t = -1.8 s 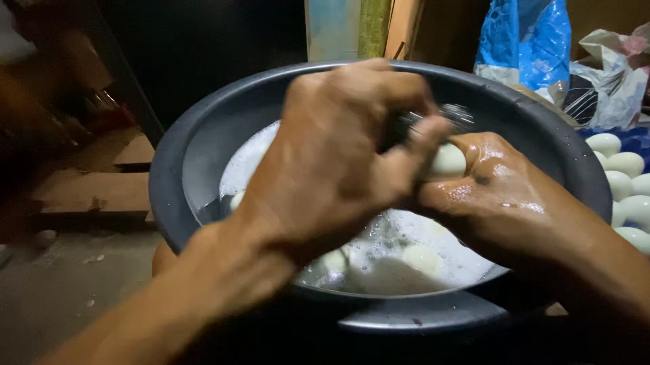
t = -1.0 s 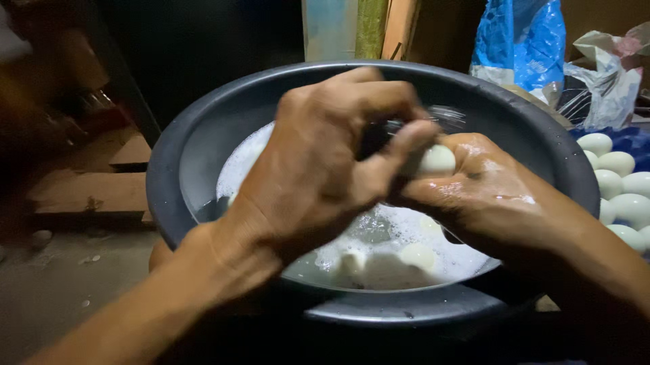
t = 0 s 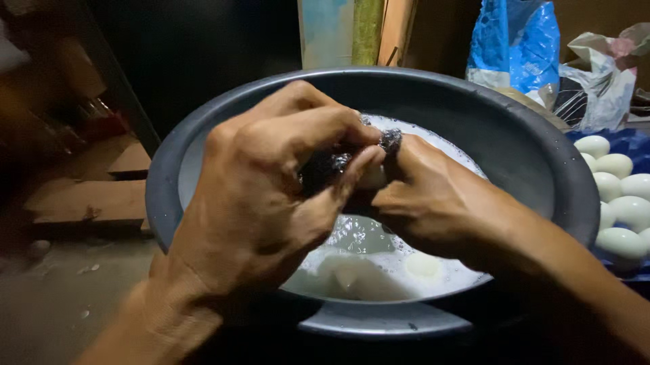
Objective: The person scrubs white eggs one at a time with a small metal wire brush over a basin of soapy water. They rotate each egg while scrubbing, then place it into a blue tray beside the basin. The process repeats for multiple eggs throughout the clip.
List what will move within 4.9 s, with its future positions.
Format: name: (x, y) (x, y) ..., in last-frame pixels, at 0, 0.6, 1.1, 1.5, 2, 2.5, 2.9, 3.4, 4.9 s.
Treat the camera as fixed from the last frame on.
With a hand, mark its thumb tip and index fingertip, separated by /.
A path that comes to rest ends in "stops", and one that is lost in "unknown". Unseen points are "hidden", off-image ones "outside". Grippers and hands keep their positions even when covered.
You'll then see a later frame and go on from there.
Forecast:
metal wire scrubber: (347, 158) (303, 212) (329, 125) (341, 131) (403, 155) (285, 265) (392, 141) (323, 120) (410, 143)
white egg: (372, 174) (388, 157) (386, 167) (386, 165) (414, 171) (393, 151) (407, 168) hidden hidden
left hand: (378, 132)/(373, 129) (300, 216)/(294, 215) (325, 149)/(334, 147) (399, 119)/(405, 119) (421, 132)/(421, 133) (301, 259)/(304, 246) (407, 137)/(417, 132) (317, 123)/(324, 121) (388, 132)/(396, 130)
right hand: (327, 186)/(343, 187) (352, 185)/(360, 169) (377, 203)/(373, 174) (390, 197)/(382, 173) (399, 187)/(389, 173) (392, 177)/(388, 136) (396, 195)/(395, 171) (410, 174)/(412, 158) (381, 179)/(373, 162)

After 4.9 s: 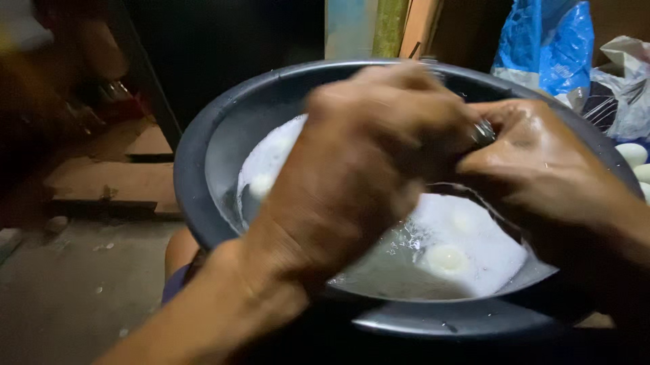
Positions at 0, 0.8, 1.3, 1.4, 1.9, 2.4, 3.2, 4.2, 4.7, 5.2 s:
metal wire scrubber: (472, 132) (305, 231) (425, 120) (462, 135) (418, 118) (422, 115) (448, 131) (509, 146) (405, 109) (431, 110)
white egg: hidden (429, 131) (443, 151) (452, 152) (431, 150) (439, 146) (452, 145) (438, 148) (430, 149) (446, 151)
left hand: (450, 118)/(455, 117) (305, 248)/(309, 234) (430, 130)/(436, 112) (453, 134)/(466, 113) (432, 130)/(443, 125) (443, 125)/(446, 118) (460, 132)/(475, 126) (499, 118)/(507, 119) (436, 113)/(442, 103) (453, 107)/(458, 106)
right hand: (421, 170)/(411, 153) (429, 155)/(420, 125) (438, 161)/(430, 149) (444, 160)/(436, 149) (437, 171)/(424, 150) (436, 161)/(426, 146) (441, 168)/(431, 151) (428, 183)/(428, 163) (423, 180)/(429, 144) (425, 178)/(426, 154)

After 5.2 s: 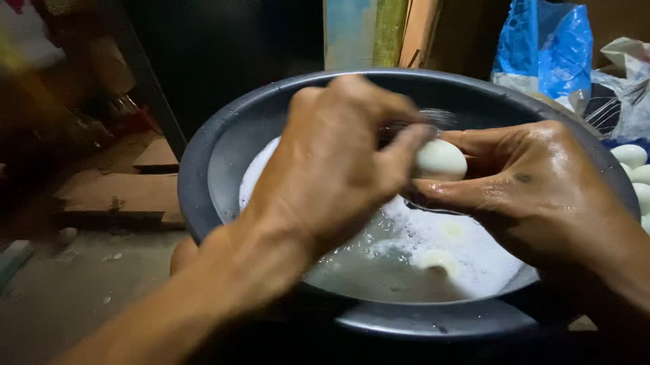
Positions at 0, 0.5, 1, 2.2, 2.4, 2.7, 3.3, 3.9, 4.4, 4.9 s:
metal wire scrubber: (416, 126) (305, 253) (404, 131) (450, 140) (358, 192) (327, 244) (409, 143) (428, 148) (311, 242) (402, 117)
white egg: (437, 162) (435, 145) (422, 168) (457, 153) (429, 150) (420, 159) (426, 176) (433, 182) (427, 161) (426, 157)
left hand: (436, 123)/(442, 121) (329, 255)/(318, 251) (410, 145)/(411, 145) (453, 121)/(464, 115) (360, 186)/(354, 189) (342, 230)/(338, 228) (430, 144)/(438, 139) (442, 162)/(450, 157) (336, 239)/(326, 237) (410, 129)/(413, 120)
right hand: (417, 189)/(418, 165) (433, 154)/(421, 132) (415, 188)/(412, 170) (436, 171)/(429, 164) (427, 182)/(424, 158) (403, 190)/(403, 165) (412, 206)/(418, 195) (418, 211)/(429, 207) (410, 186)/(406, 148) (431, 172)/(423, 159)

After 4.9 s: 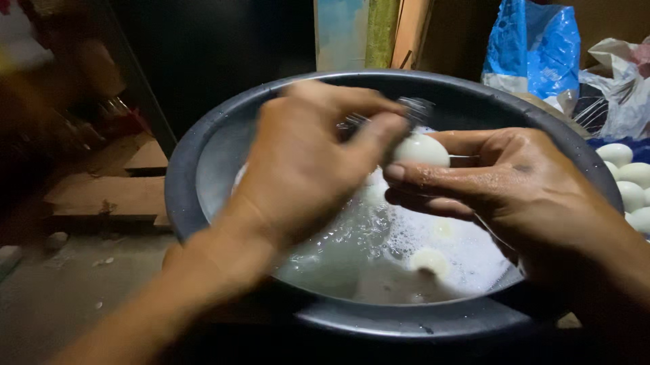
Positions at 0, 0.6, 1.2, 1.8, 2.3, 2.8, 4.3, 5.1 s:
metal wire scrubber: (391, 118) (404, 129) (338, 173) (383, 129) (458, 145) (389, 122) (417, 132) (371, 149)
white egg: (417, 157) (418, 165) (415, 147) (419, 159) (415, 158) (411, 157) (434, 159) (406, 188)
left hand: (399, 129)/(403, 121) (399, 153)/(407, 146) (347, 173)/(344, 177) (389, 135)/(396, 135) (417, 152)/(434, 149) (420, 138)/(441, 123) (427, 130)/(440, 118) (380, 165)/(387, 161)
right hand: (422, 173)/(415, 160) (418, 188)/(417, 162) (416, 166)/(405, 158) (424, 182)/(419, 178) (412, 184)/(407, 181) (419, 170)/(409, 177) (414, 181)/(415, 166) (390, 209)/(423, 232)

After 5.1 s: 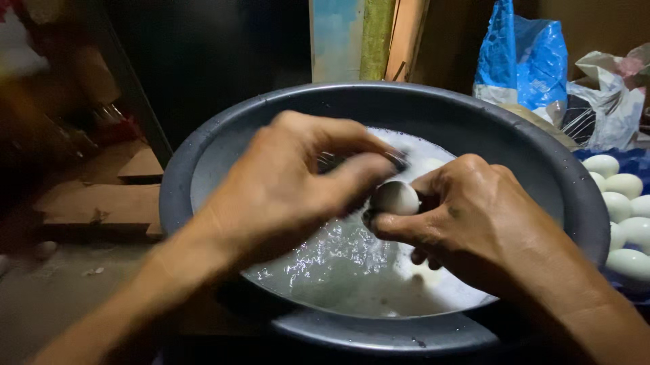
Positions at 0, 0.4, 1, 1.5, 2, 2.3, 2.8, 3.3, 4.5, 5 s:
metal wire scrubber: (361, 162) (321, 183) (321, 182) (311, 178) (313, 183) (333, 144) (360, 138) (437, 148) (440, 157) (412, 156)
white egg: hidden hidden hidden hidden (415, 226) (389, 173) (400, 161) hidden (432, 172) (417, 178)
left hand: (369, 179)/(376, 174) (314, 189)/(315, 184) (319, 181)/(323, 174) (308, 180)/(311, 174) (310, 181)/(313, 178) (334, 152)/(342, 138) (381, 133)/(392, 136) (415, 147)/(414, 143) (415, 165)/(415, 164) (404, 173)/(410, 163)
right hand: (379, 221)/(412, 244) (371, 225)/(415, 201) (394, 210)/(419, 173) (415, 217)/(412, 184) (423, 259)/(401, 216) (388, 205)/(386, 175) (392, 194)/(392, 149) (396, 193)/(397, 157) (406, 197)/(406, 157) (403, 197)/(392, 151)

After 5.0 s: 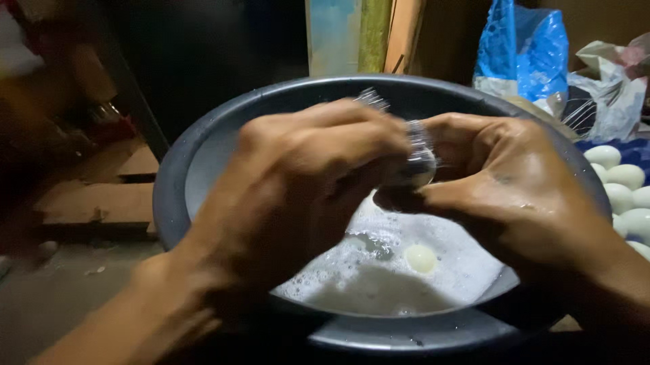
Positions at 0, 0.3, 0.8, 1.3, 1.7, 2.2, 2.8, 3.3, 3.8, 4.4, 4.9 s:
metal wire scrubber: (411, 147) (307, 244) (376, 132) (456, 150) (452, 147) (376, 131) (351, 132) (435, 126) (459, 160) (296, 257) (408, 132)
white egg: (416, 170) (416, 143) (413, 154) (413, 155) (413, 155) (412, 157) (409, 152) (432, 158) (426, 153) (419, 148) (420, 157)
left hand: (402, 165)/(409, 154) (291, 248)/(302, 243) (379, 144)/(386, 134) (446, 126)/(448, 127) (434, 135)/(446, 130) (370, 157)/(370, 150) (355, 152)/(357, 149) (439, 114)/(446, 115) (418, 162)/(419, 167) (318, 251)/(324, 245) (450, 118)/(453, 111)
right hand: (402, 191)/(391, 143) (412, 176)/(403, 128) (405, 186)/(406, 153) (405, 190)/(408, 153) (405, 192)/(414, 156) (408, 189)/(410, 147) (411, 181)/(411, 155) (412, 180)/(411, 151) (418, 189)/(420, 164) (411, 180)/(413, 143) (417, 193)/(417, 164)

